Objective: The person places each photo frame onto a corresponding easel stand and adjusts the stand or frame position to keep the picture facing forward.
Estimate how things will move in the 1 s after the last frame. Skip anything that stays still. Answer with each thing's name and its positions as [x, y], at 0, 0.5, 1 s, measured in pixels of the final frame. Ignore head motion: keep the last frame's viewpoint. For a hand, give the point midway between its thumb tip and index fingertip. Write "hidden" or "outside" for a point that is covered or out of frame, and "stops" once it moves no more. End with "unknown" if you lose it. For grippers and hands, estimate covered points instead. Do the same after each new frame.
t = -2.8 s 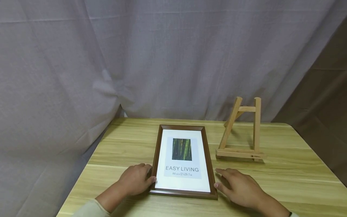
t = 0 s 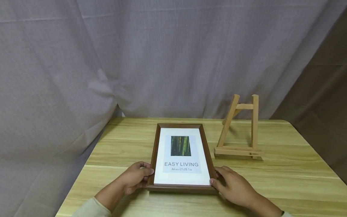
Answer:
left hand: [158, 169] [159, 166] [159, 162]
right hand: [216, 173] [217, 168] [216, 165]

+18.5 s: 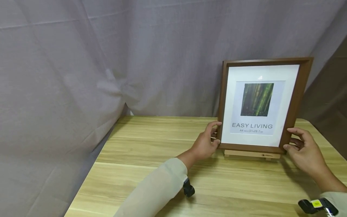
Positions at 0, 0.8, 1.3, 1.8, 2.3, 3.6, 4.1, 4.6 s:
left hand: [225, 131] [222, 132] [226, 143] stops
right hand: [291, 136] [292, 137] [285, 149] [284, 153] [285, 152] [287, 150] stops

